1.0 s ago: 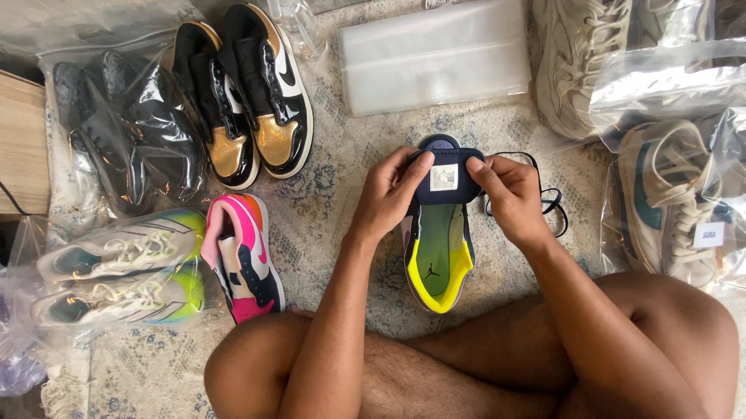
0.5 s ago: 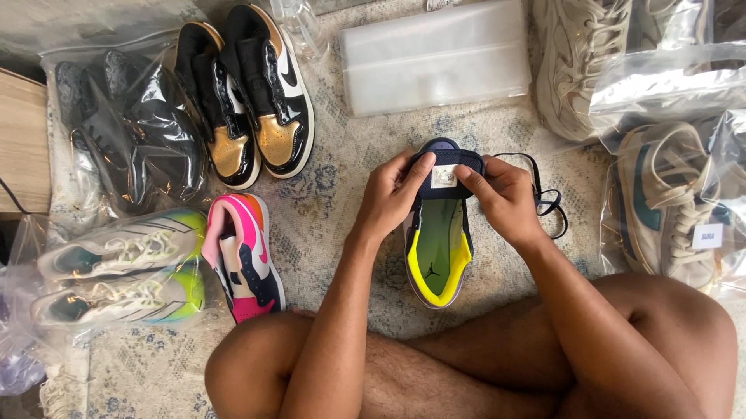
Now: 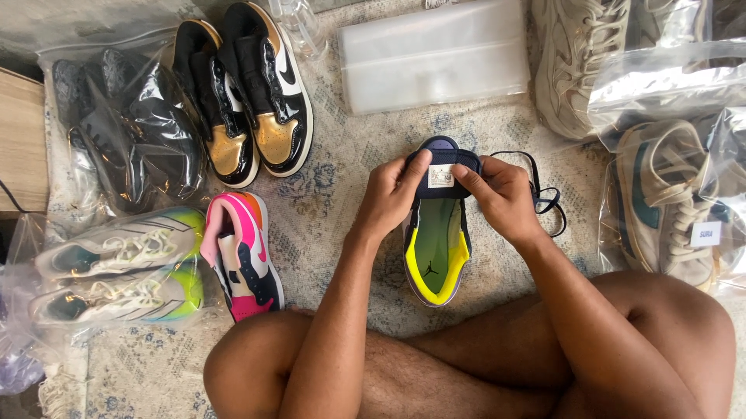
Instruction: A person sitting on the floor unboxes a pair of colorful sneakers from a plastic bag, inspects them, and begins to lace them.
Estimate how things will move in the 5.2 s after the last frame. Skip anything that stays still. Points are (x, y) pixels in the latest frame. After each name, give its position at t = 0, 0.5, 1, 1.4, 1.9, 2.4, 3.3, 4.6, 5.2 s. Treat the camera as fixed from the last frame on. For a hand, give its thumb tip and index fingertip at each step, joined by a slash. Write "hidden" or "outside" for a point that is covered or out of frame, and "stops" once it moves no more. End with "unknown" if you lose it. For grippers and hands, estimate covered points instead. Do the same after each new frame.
purple sneaker with neon yellow collar: (437, 221) (437, 221) (436, 220) (437, 223) (436, 222) (434, 222) (437, 222) (413, 215) (387, 220)
dark navy shoelace: (542, 196) (542, 196) (542, 196) (542, 196) (542, 196) (542, 196) (501, 186) (505, 185) (487, 188)
left hand: (428, 159)/(420, 191) (424, 154)/(423, 188) (428, 225)/(417, 170) (411, 226)/(429, 189) (409, 250)/(421, 208) (423, 250)/(421, 221) (457, 185)/(425, 164) (405, 249)/(411, 175) (324, 198)/(309, 218)
right hand: (456, 167)/(457, 188) (459, 167)/(458, 184) (439, 206)/(448, 177) (460, 236)/(442, 205) (452, 271)/(444, 215) (449, 261)/(444, 220) (481, 206)/(521, 162) (469, 172)/(477, 154) (455, 198)/(453, 181)

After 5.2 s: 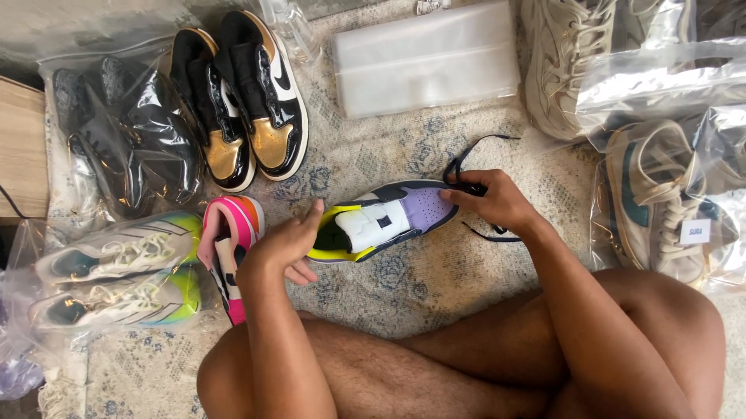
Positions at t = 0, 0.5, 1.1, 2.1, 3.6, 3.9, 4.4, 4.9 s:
purple sneaker with neon yellow collar: (382, 221) (394, 214) (397, 181) (404, 176) (400, 154) stops
dark navy shoelace: (476, 186) (458, 210) (455, 202) (489, 181) (466, 183) (464, 180) (457, 175) (448, 182)
left hand: (320, 200)/(306, 220) (332, 146)/(332, 155) (414, 171)/(344, 120) (413, 168)/(361, 125) (446, 177)/(450, 172) (432, 174)/(433, 186) (417, 168)/(418, 185) (378, 170)/(377, 183)
right hand: (449, 200)/(447, 183) (443, 250)/(434, 217) (428, 235)/(447, 218) (503, 151)/(487, 159) (448, 182)/(443, 181) (452, 169)/(452, 166) (453, 182)/(451, 179) (459, 192)/(453, 206)

